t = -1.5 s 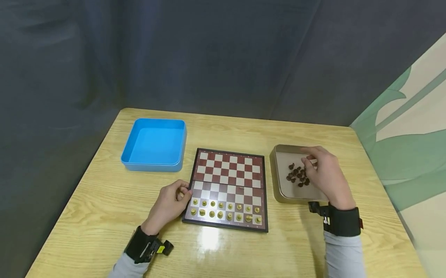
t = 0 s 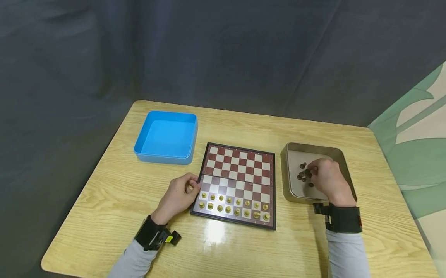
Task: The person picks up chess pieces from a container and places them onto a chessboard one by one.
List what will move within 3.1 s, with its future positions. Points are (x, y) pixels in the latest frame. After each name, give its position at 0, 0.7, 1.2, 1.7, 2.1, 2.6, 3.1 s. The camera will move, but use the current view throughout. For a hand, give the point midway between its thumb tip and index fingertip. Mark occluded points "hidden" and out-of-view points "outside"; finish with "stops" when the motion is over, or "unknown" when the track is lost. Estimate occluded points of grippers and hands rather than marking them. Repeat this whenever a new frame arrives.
dark brown chess piece: hidden (312, 169) (312, 164) (287, 154) (270, 147) (252, 143) (240, 146)
right hand: (316, 172) (319, 168) (320, 161) (296, 151) (279, 144) (258, 139) (246, 142)

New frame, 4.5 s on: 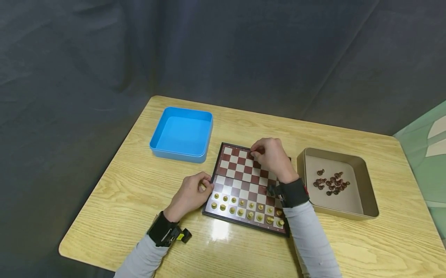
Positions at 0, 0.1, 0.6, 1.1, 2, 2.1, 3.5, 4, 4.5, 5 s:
right hand: (256, 152) (257, 152) (262, 148) (275, 156) (319, 160) (325, 161) (347, 179) stops

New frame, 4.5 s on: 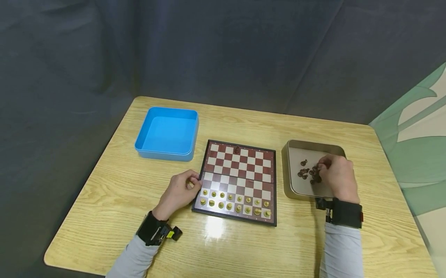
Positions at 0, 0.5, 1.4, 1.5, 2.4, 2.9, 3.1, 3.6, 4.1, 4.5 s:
dark brown chess piece: (316, 168) (316, 168) (312, 161) (311, 158) (275, 148) (259, 145) (254, 146) (250, 148) (246, 151) (245, 152)
right hand: (326, 165) (326, 166) (322, 157) (321, 155) (284, 144) (265, 142) (262, 142) (256, 144) (253, 146) (251, 148)

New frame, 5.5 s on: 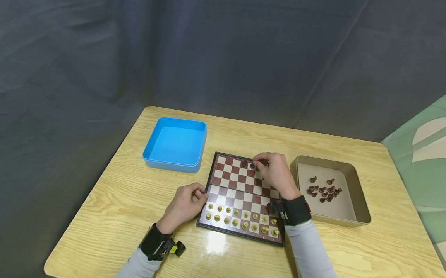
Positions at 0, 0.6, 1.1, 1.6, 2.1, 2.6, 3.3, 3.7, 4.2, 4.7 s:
right hand: (259, 161) (262, 159) (272, 160) (295, 172) (308, 175) (320, 177) (328, 185) (328, 187) (326, 189) (330, 185)

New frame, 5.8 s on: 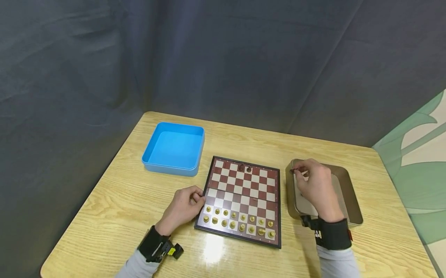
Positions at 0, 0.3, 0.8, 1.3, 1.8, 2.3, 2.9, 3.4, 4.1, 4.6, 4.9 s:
dark brown chess piece: (293, 171) (280, 168) (267, 162) (261, 166) (256, 170) stops
right hand: (300, 169) (288, 167) (274, 161) (266, 163) (263, 166) (263, 167) (277, 162) (298, 164) (320, 178) (336, 185) (337, 187)

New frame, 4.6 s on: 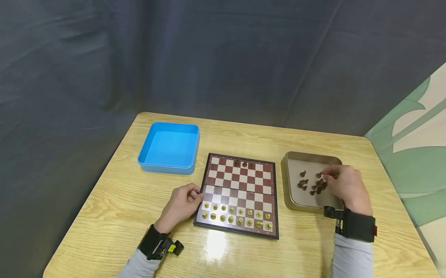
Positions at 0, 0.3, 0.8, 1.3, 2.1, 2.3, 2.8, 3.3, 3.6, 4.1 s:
dark brown chess piece: hidden hidden hidden (317, 182) (315, 177) (313, 172) (301, 163) (279, 159) (270, 159) (261, 163)
right hand: (330, 176) (331, 178) (326, 181) (324, 181) (322, 178) (322, 173) (309, 162) (288, 157) (279, 157) (270, 160)

